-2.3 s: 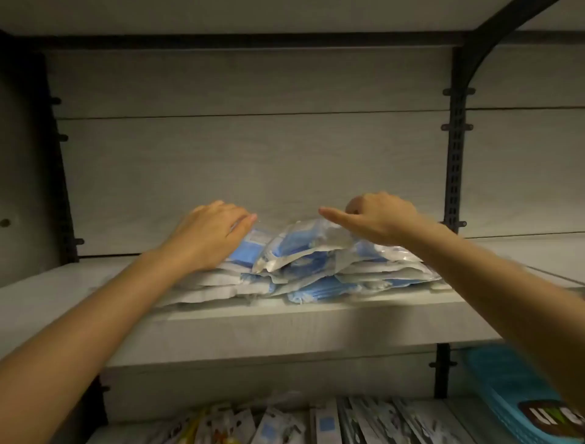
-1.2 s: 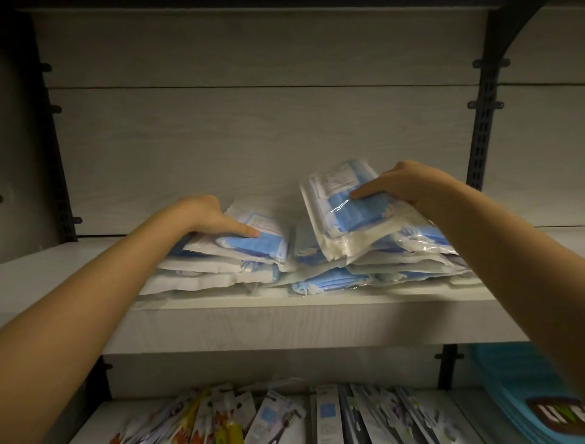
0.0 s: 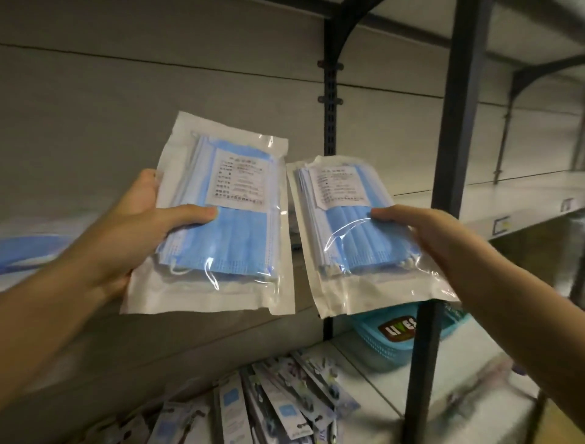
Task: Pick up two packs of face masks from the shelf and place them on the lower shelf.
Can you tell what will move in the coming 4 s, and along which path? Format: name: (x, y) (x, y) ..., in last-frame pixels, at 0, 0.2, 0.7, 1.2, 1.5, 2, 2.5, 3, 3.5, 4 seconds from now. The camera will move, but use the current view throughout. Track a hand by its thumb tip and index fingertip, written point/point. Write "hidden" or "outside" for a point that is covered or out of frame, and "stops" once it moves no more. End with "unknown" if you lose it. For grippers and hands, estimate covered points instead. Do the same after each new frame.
white-edged pack of blue masks: (358, 231) (429, 245) outside outside outside outside (559, 167) (532, 189) (529, 189) (543, 188)
white-edged pack of blue masks: (221, 215) (287, 234) (510, 248) outside (578, 207) (559, 175) (544, 169) (538, 172) (520, 188) (520, 191)
left hand: (216, 203)/(195, 177) (276, 221)/(254, 193) (497, 238)/(465, 203) outside/(555, 195) (581, 199)/(546, 187) (572, 172)/(534, 162) (545, 165)/(522, 167) (530, 170)/(530, 167) (522, 185)/(509, 187) (519, 181)/(499, 174)
right hand: (364, 218)/(366, 222) (438, 231)/(433, 233) outside outside outside outside (558, 164)/(548, 168) (536, 182)/(524, 175) (535, 179)/(523, 181) (540, 178)/(524, 176)

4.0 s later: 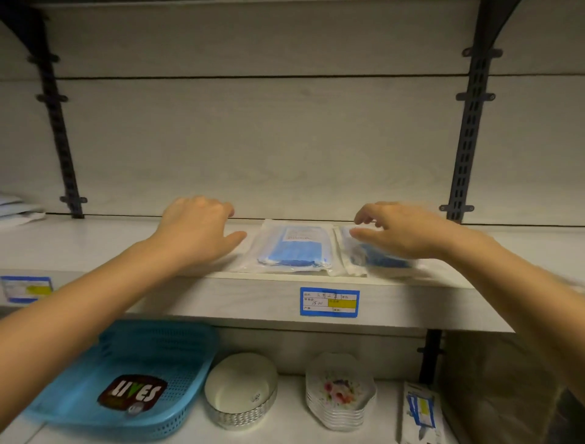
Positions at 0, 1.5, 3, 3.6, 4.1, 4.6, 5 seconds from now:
left hand: (249, 226)/(235, 207) outside outside outside outside outside outside
right hand: (346, 229)/(350, 219) outside outside outside outside outside outside

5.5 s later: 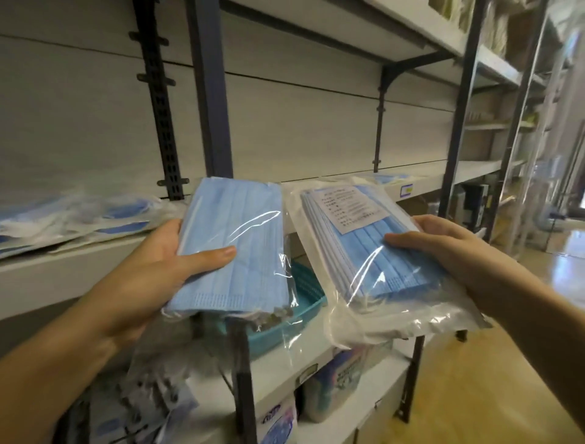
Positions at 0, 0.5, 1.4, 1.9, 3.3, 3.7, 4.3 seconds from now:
clear pack of blue masks: (233, 258) (311, 216) (290, 173) (280, 194) (263, 197) stops
white-edged pack of blue masks: (375, 256) (407, 218) (370, 168) (371, 167) (401, 167) (402, 169) (417, 164)
left hand: (245, 259)/(224, 224) (334, 210)/(293, 198) (296, 169)/(291, 172) (293, 186)/(257, 181) (352, 167)/(340, 162) (351, 168)/(340, 163) (367, 179)/(348, 174)
right hand: (378, 237)/(383, 229) (412, 206)/(413, 205) (364, 164)/(364, 164) (360, 164)/(363, 164) (391, 164)/(386, 166) (392, 163)/(383, 161) (382, 165)/(370, 160)

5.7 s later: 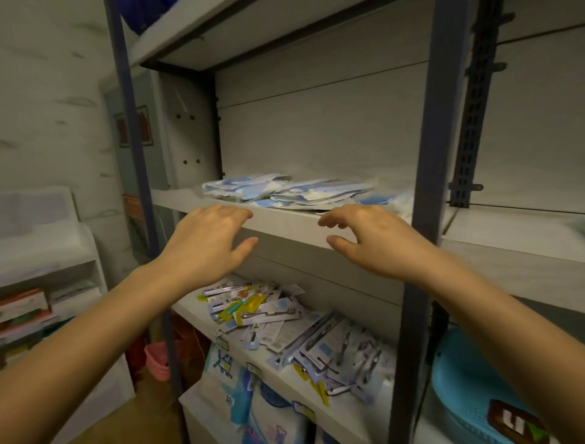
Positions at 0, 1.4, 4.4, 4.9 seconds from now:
left hand: (263, 233)/(257, 202) (256, 176)/(263, 173) unknown
right hand: (323, 232)/(313, 214) (300, 186)/(334, 190) unknown

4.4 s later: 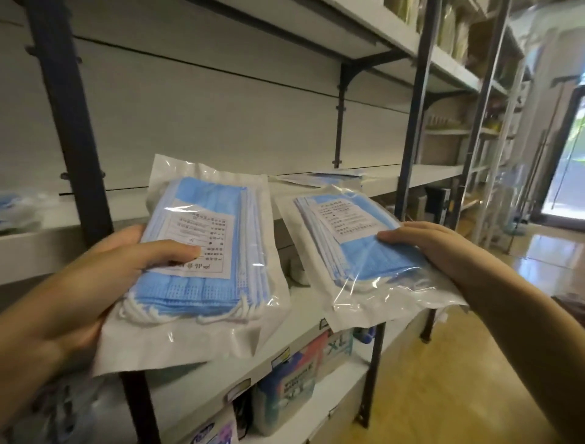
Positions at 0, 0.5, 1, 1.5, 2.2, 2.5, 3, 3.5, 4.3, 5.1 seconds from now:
white-edged pack of blue masks: hidden hidden (314, 175) (315, 166) (305, 179) (302, 181) stops
white-edged pack of blue masks: (361, 247) (406, 202) (389, 169) (378, 154) (357, 154) (342, 167) stops
right hand: (369, 237)/(371, 243) (411, 194)/(411, 199) (393, 162)/(393, 168) (380, 149)/(376, 154) (359, 149)/(359, 154) (348, 159)/(344, 158) (349, 154)/(341, 155) (345, 161)/(333, 151) (272, 197)/(246, 182) outside

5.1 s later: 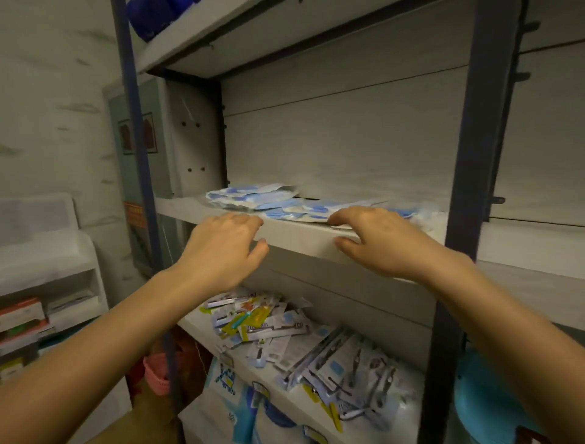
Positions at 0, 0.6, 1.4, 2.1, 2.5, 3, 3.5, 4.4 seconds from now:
white-edged pack of blue masks: hidden (318, 203) (331, 204) (289, 183) (280, 186) (260, 222) (297, 288) hidden
white-edged pack of blue masks: hidden (359, 205) (359, 205) (378, 207) (329, 190) (301, 239) (400, 395) hidden
left hand: (270, 231)/(265, 211) (291, 195)/(293, 194) (338, 202)/(331, 190) (296, 181)/(294, 181) (285, 182)/(288, 181) (251, 212)/(286, 215) (312, 261)/(332, 256) unknown
right hand: (332, 233)/(325, 214) (351, 202)/(354, 192) (395, 192)/(422, 192) (386, 209)/(428, 209) (364, 190)/(375, 195) (346, 244)/(362, 242) (484, 400)/(494, 352) unknown

